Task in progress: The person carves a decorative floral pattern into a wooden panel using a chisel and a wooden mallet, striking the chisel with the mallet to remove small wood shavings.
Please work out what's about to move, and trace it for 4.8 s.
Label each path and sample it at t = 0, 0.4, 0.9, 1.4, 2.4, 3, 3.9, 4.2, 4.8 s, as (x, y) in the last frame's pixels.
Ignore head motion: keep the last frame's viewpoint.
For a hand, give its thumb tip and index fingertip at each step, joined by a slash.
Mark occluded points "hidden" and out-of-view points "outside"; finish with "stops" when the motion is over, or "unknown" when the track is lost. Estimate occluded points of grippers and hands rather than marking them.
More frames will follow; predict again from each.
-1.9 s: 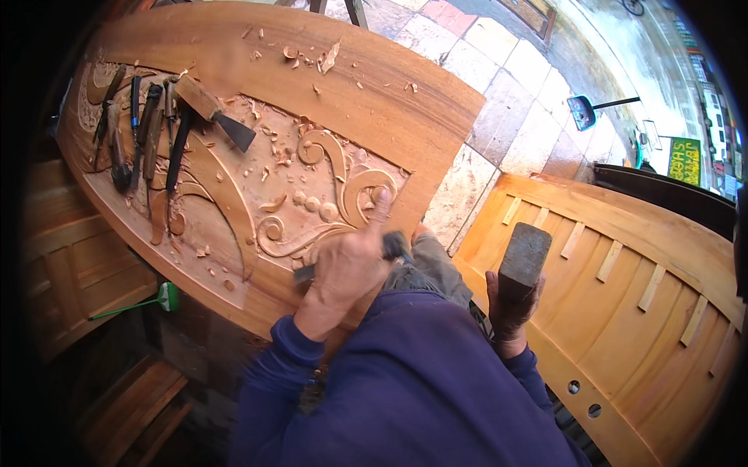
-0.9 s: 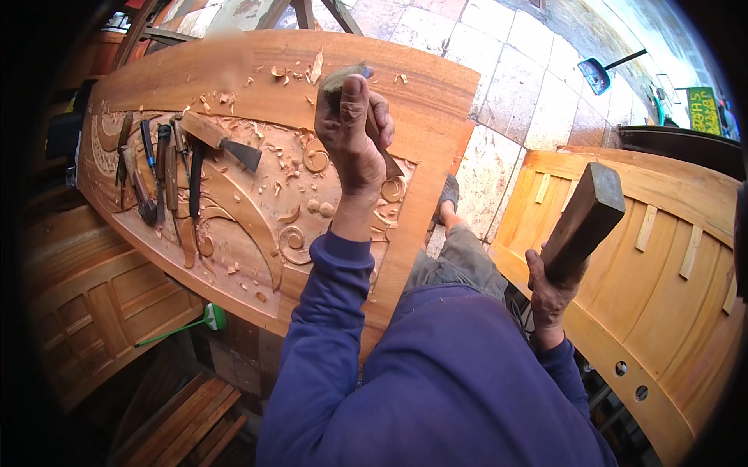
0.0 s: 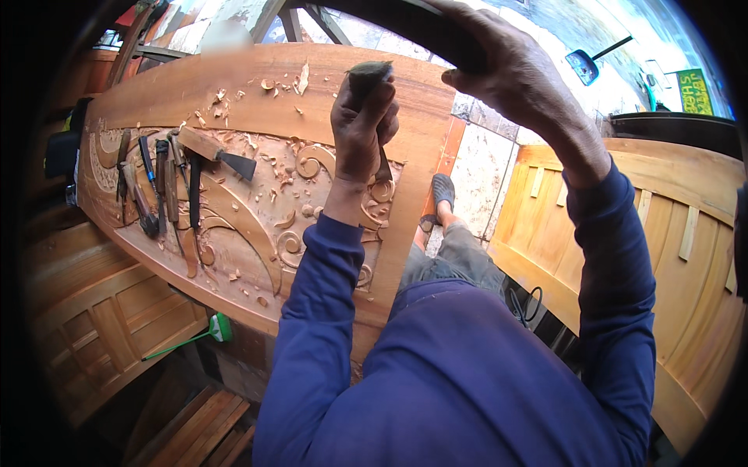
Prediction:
wooden-handled carving chisel with frayed butt: (375, 117) (378, 127) (394, 127) (405, 132) (404, 128) (427, 126) (451, 155) (435, 169) (438, 175)
dark wooden block mallet: (409, 21) (392, 59) (464, 40) (520, 116) (553, 98) (515, 96) (521, 147) (529, 148) (548, 143)
left hand: (386, 88)/(387, 76) (397, 91)/(400, 80) (423, 100)/(424, 87) (414, 116)/(442, 110) (420, 107)/(443, 98) (449, 123)/(465, 114) (483, 166)/(497, 154) (492, 167)/(481, 127) (496, 147)/(470, 148)
right hand: (456, 71)/(420, 11) (458, 95)/(431, 38) (473, 106)/(461, 43) (510, 170)/(535, 119) (516, 156)/(555, 100) (503, 165)/(528, 99) (504, 199)/(545, 155) (503, 202)/(540, 160) (516, 194)/(552, 155)

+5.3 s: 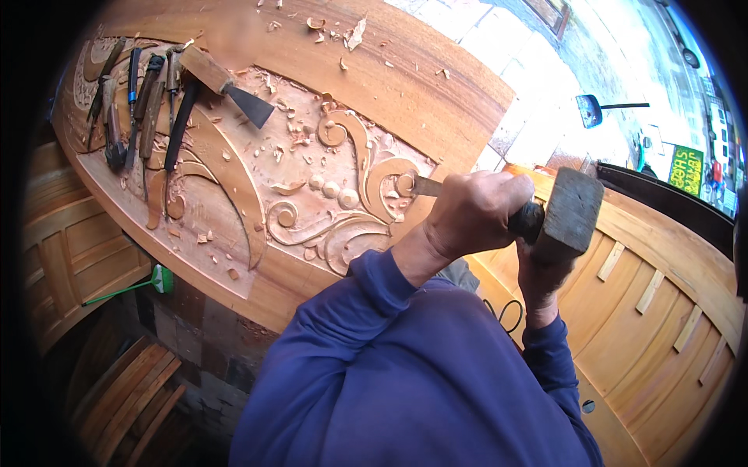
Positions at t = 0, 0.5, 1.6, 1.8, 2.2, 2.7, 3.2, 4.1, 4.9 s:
wooden-handled carving chisel with frayed butt: (479, 204) (468, 228) (481, 208) (479, 202) (478, 175) (443, 236) (399, 269) (391, 253) (480, 209)
dark wooden block mallet: (566, 222) (542, 293) (577, 267) (594, 263) (613, 209) (585, 137) (514, 92) (397, 58) (416, 62)
left hand: (529, 208)/(518, 200) (510, 253)/(501, 243) (528, 216)/(524, 206) (530, 205)/(527, 198) (528, 165)/(521, 153) (484, 213)/(480, 207) (429, 242)/(389, 206) (413, 252)/(347, 223) (516, 219)/(523, 165)
right hand: (522, 237)/(555, 224) (507, 273)/(540, 253) (521, 263)/(570, 258) (528, 255)/(584, 251) (540, 222)/(597, 209) (543, 171)/(586, 146) (507, 157)/(531, 101) (445, 123)/(436, 78) (517, 227)/(506, 206)

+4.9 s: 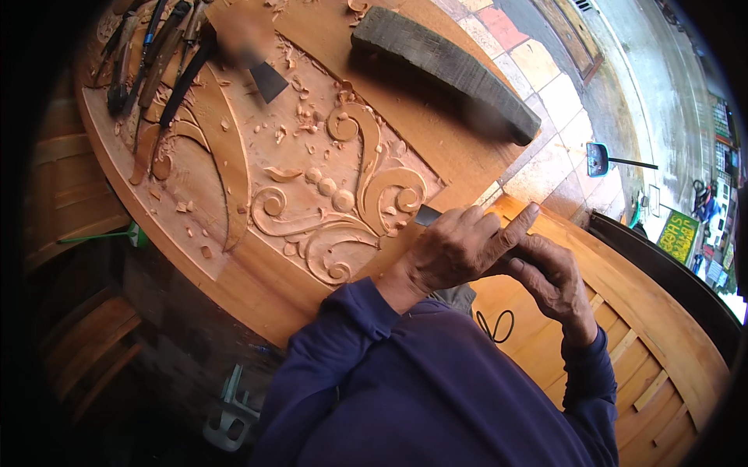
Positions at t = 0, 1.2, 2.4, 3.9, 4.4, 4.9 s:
wooden-handled carving chisel with frayed butt: (477, 241) (458, 261) (489, 267) (465, 257) (491, 201) (476, 284)
left hand: (511, 257)/(532, 206) (488, 303)/(505, 202) (395, 231)/(398, 197) (485, 316)/(505, 249) (505, 251)/(499, 171) (475, 311)/(494, 282)
right hand: (511, 266)/(505, 243) (480, 290)/(470, 262) (494, 297)/(508, 258) (487, 296)/(482, 265) (508, 221)/(492, 196) (501, 309)/(486, 290)

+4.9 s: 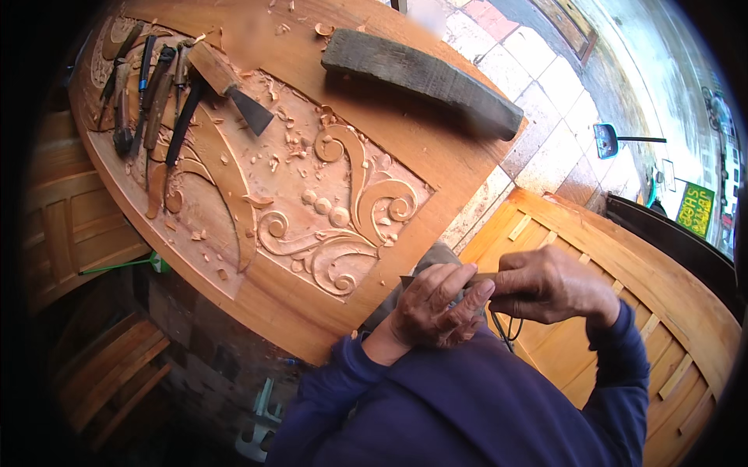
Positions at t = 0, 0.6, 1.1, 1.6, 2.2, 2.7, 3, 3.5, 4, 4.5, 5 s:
wooden-handled carving chisel with frayed butt: (472, 285) (452, 326) (374, 300) (307, 282) (329, 170) (347, 147) (350, 147) (346, 149) (336, 155) (340, 159) (325, 176)
dark wooden block mallet: (423, 78) (423, 78) (423, 78) (418, 64) (592, 178) (560, 145) (537, 61) (349, 16) (321, 44) (313, 6) (293, 105)
left hand: (475, 312)/(489, 282) (411, 323)/(409, 293) (393, 304)/(364, 285) (292, 270)/(283, 242) (303, 119)/(335, 93) (331, 79)/(370, 74) (382, 96)/(382, 96) (380, 102)/(370, 102) (358, 103)/(351, 109) (359, 112)/(350, 110) (332, 124)/(323, 123)
right hand: (501, 308)/(483, 290) (466, 344)/(465, 313) (489, 198)/(502, 132) (456, 116)/(453, 53) (522, 243)/(544, 205) (496, 240)/(545, 170) (467, 109)/(527, 39) (431, 80)/(385, 21) (400, 61)/(351, 16) (386, 70)/(333, 24) (361, 80)/(280, 61)

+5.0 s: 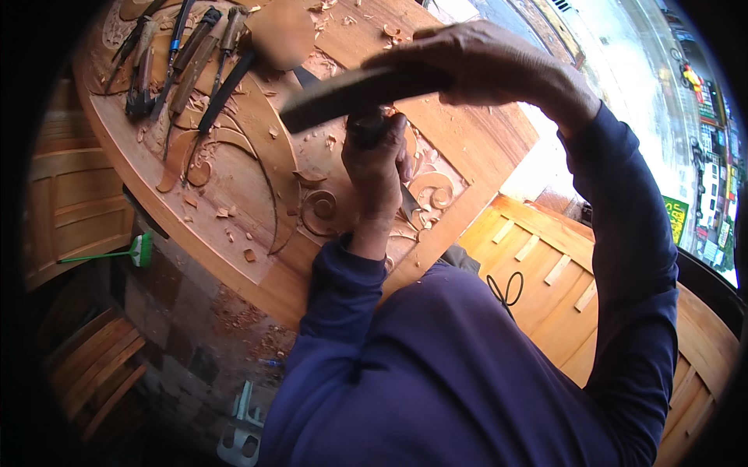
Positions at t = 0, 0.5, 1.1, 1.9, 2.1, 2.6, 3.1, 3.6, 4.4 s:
wooden-handled carving chisel with frayed butt: (388, 161) (395, 162) (380, 172) (404, 160) (410, 159) (429, 155) (316, 213) (276, 248) (268, 238)
dark wooden block mallet: (374, 91) (399, 6) (359, 93) (407, 27) (402, 88) (432, 92) (480, 89) (472, 105) (483, 116)
left hand: (403, 116)/(392, 114) (404, 121)/(395, 129) (395, 132)/(386, 139) (433, 142)/(418, 135) (441, 150)/(427, 134) (463, 144)/(455, 139) (354, 206)/(339, 194) (291, 234)/(260, 225) (284, 218)/(242, 212)
right hand: (432, 84)/(372, 49) (421, 62)/(389, 15) (426, 84)/(365, 54) (466, 96)/(428, 39) (475, 112)/(428, 60) (495, 132)/(464, 77) (489, 143)/(500, 91) (499, 160)/(511, 117) (517, 334)/(524, 317)

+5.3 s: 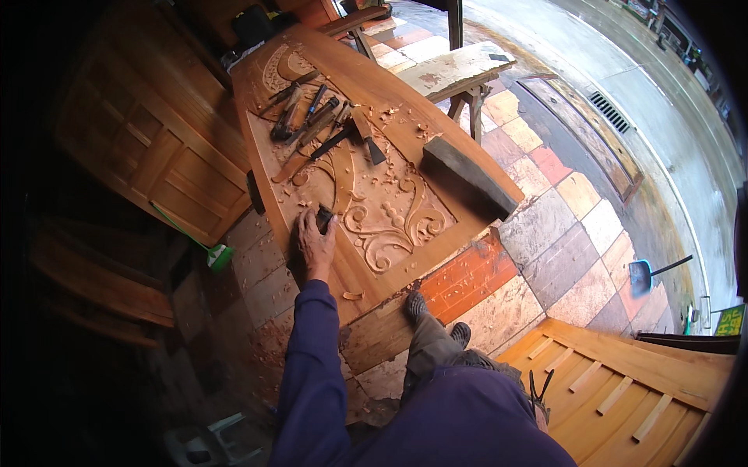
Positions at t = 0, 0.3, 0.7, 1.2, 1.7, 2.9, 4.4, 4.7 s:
right hand: (525, 409)/(535, 393) (525, 405)/(535, 388) (524, 401)/(533, 385) (522, 403)/(530, 388) (522, 406)/(530, 391) (521, 412)/(528, 398) (520, 420)/(526, 407) (521, 421)/(527, 408)

